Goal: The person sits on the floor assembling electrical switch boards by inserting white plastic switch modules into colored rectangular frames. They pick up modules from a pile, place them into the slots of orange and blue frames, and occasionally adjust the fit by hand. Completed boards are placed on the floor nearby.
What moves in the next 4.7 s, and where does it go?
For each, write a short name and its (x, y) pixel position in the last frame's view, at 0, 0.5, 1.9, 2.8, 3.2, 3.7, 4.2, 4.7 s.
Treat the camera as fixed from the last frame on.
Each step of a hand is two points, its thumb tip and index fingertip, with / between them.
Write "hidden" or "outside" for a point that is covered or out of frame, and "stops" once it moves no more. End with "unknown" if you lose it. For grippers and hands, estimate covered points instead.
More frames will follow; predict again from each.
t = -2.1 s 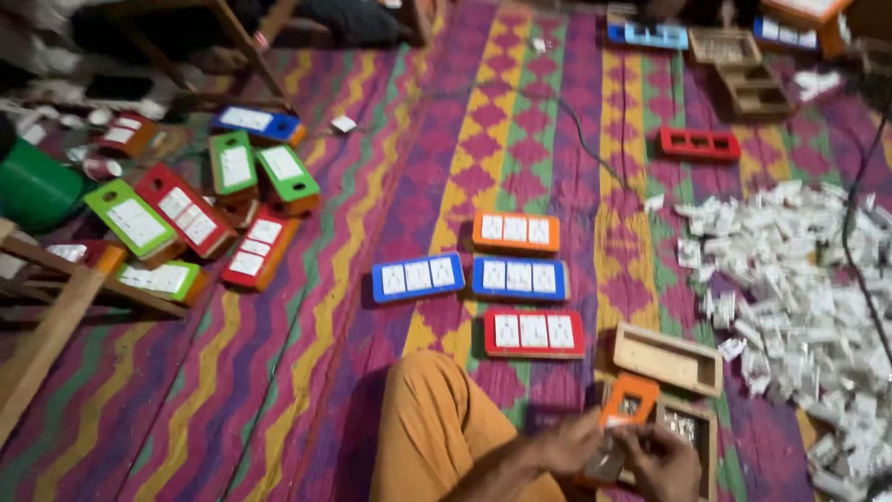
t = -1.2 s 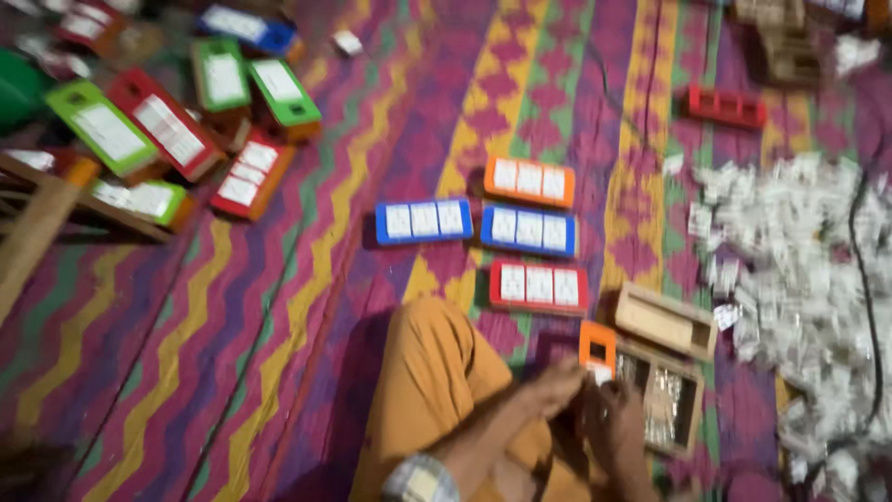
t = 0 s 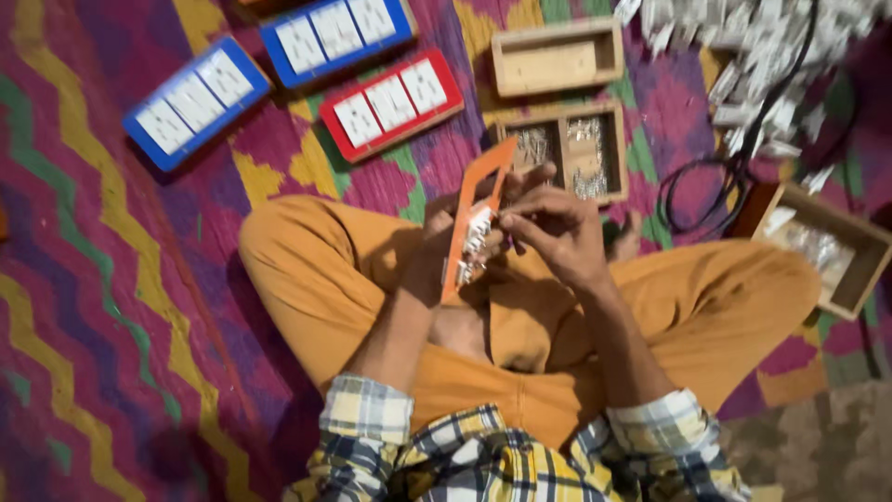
orange switch board frame: (474, 220) (479, 238) (468, 232) (432, 243) (464, 215) (480, 184) (464, 178) (500, 211)
left hand: (477, 214)/(505, 191) (471, 196)/(492, 185) (489, 207)/(514, 205) (482, 199)/(495, 203) (456, 195)/(467, 183) (468, 178)/(467, 164) (459, 179)/(451, 161) (484, 201)/(477, 179)
right hand: (510, 224)/(507, 220) (503, 229)/(501, 221) (487, 244)/(492, 223) (468, 252)/(474, 216) (657, 86)/(667, 69) unknown

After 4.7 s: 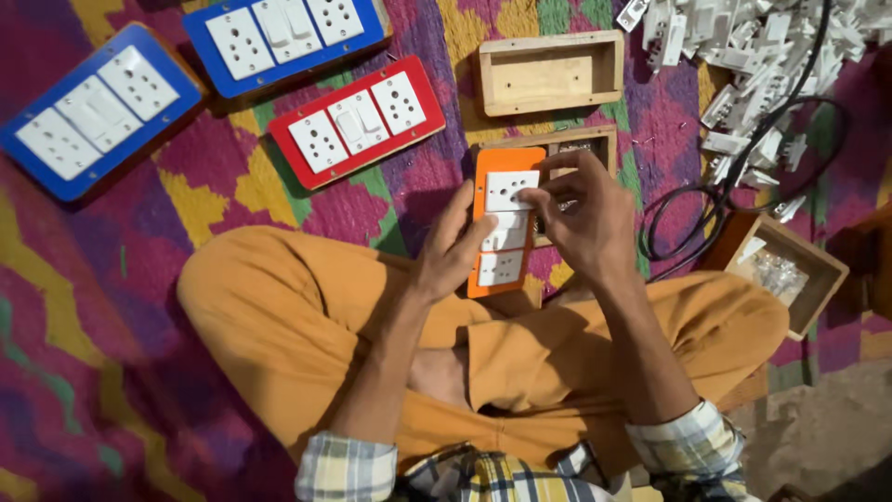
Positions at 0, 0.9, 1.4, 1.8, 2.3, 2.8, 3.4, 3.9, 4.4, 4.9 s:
orange switch board frame: (505, 222) (468, 236) (483, 245) (462, 238) (455, 258) (425, 283) (457, 333) (465, 334) (455, 328) (449, 322)
white socket module: (511, 190) (472, 198) (495, 211) (471, 201) (473, 219) (438, 249) (472, 309) (480, 312) (465, 301) (452, 297)
left hand: (489, 209)/(482, 175) (455, 212)/(459, 180) (469, 227)/(469, 189) (455, 206)/(458, 188) (445, 212)/(468, 191) (427, 237)/(465, 224) (481, 282)/(522, 275) (487, 270)/(525, 261) (490, 267)/(525, 253) (494, 260)/(526, 246)
right hand: (530, 198)/(552, 170) (532, 238)/(536, 229) (483, 231)/(489, 234) (541, 217)/(534, 196) (556, 195)/(560, 186) (566, 208)/(575, 198) (501, 287)/(494, 284) (495, 289)/(492, 282) (475, 311)/(489, 295) (461, 313)/(468, 295)

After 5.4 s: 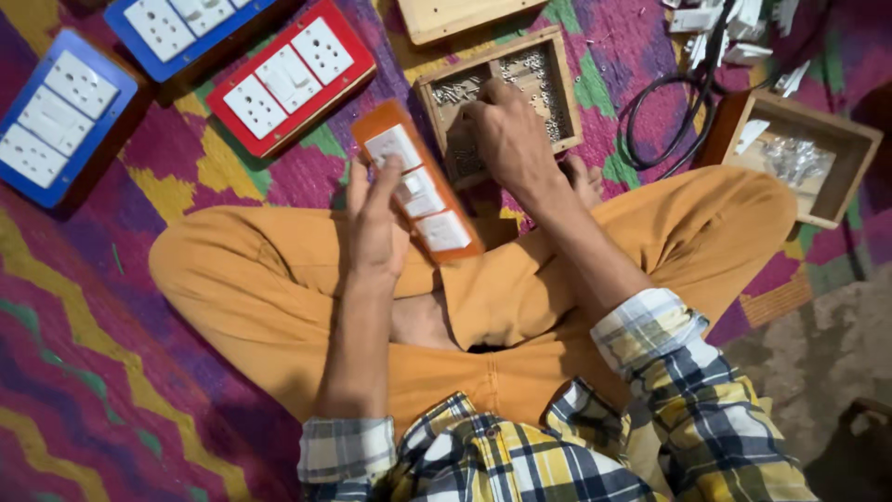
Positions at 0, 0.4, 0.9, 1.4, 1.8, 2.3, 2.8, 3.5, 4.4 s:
orange switch board frame: (417, 184) (396, 169) (391, 143) (398, 144) (406, 142) (414, 150) (404, 200) (410, 204) (417, 212)
white socket module: (392, 148) (385, 143) (393, 141) (399, 142) (408, 142) (415, 144) (391, 154) (415, 157) (425, 161)
left hand: (391, 154)/(385, 131) (399, 155)/(375, 130) (400, 157)/(377, 130) (407, 155)/(385, 129) (416, 156)/(391, 126) (426, 162)/(397, 128) (389, 156)/(406, 134) (389, 153)/(428, 147) (403, 152)/(434, 169)
right hand: (472, 119)/(473, 109) (462, 112)/(458, 105) (426, 134)/(440, 129) (429, 132)/(457, 131) (445, 134)/(469, 137) (451, 133)/(472, 130) (509, 66)/(508, 66) (432, 156)/(427, 150) (437, 155)/(438, 148)

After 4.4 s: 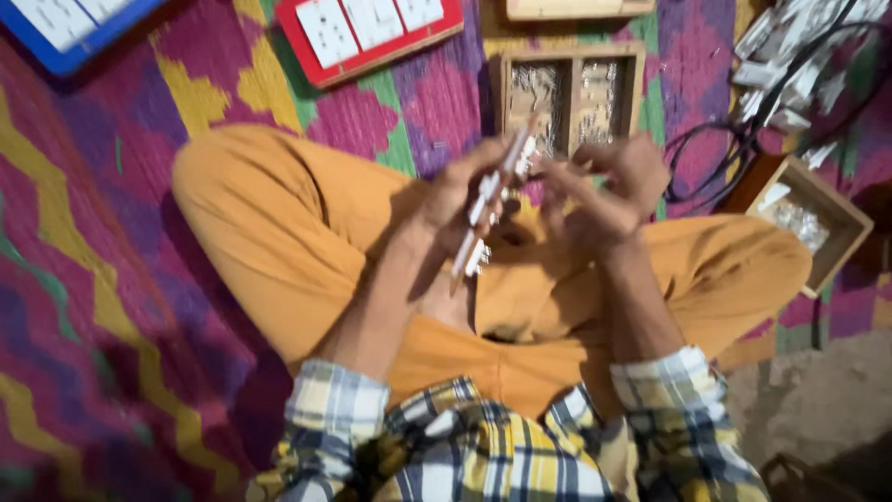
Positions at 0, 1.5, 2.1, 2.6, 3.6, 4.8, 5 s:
orange switch board frame: (492, 204) (473, 123) (511, 109) (507, 115) (494, 134) (557, 156) (573, 166)
white socket module: (519, 155) (465, 80) (517, 96) (512, 105) (492, 95) (570, 142) (580, 155)
left hand: (502, 139)/(522, 165) (480, 130)/(454, 83) (511, 141)/(498, 98) (505, 146)/(486, 94) (495, 147)/(451, 110) (532, 178)/(555, 140) (534, 187)/(555, 159)
right hand: (545, 154)/(548, 147) (535, 140)/(533, 129) (536, 137)/(535, 139) (527, 142)/(530, 137) (518, 150)/(528, 133) (559, 168)/(551, 168) (557, 168)/(545, 183)

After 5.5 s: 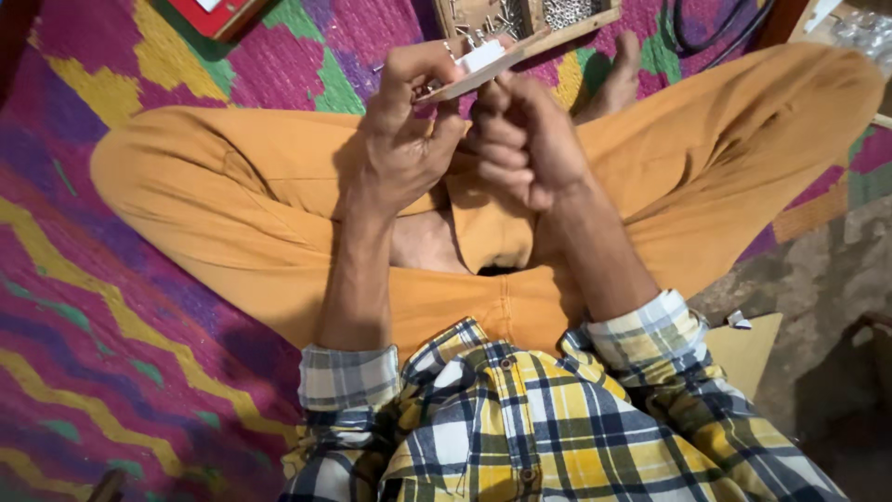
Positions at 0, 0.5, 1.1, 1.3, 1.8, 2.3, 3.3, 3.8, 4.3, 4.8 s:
orange switch board frame: (499, 63) (485, 73) (457, 65) (454, 63) (443, 69) (441, 79) (455, 92) (411, 88) (397, 133) (409, 130)
white socket module: (482, 57) (480, 62) (457, 61) (452, 51) (439, 41) hidden hidden hidden (399, 87) hidden
left hand: (463, 93)/(452, 54) (464, 100)/(449, 62) (447, 94)/(447, 63) (450, 91)/(427, 35) (438, 81)/(379, 7) (440, 75)/(406, 36) (445, 66)/(417, 71) (418, 74)/(359, 18) (362, 86)/(384, 92) (387, 84)/(418, 86)
right hand: (507, 73)/(496, 105) (514, 76)/(521, 69) (503, 78)/(523, 65) (489, 68)/(507, 62) (484, 66)/(487, 57) (479, 55)/(491, 61) (482, 54)/(496, 59) unknown

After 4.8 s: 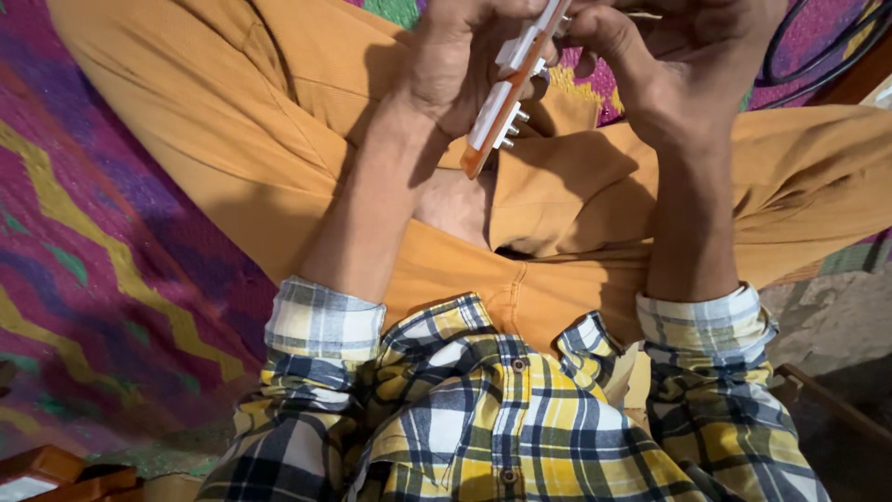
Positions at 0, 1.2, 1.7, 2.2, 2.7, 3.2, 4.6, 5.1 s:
orange switch board frame: (519, 63) (505, 14) (516, 31) (525, 41) (517, 46) (516, 46) (510, 33) (517, 37)
left hand: outside/(547, 16) outside outside outside outside/(537, 3) outside/(539, 19) outside (504, 6)/(552, 32)

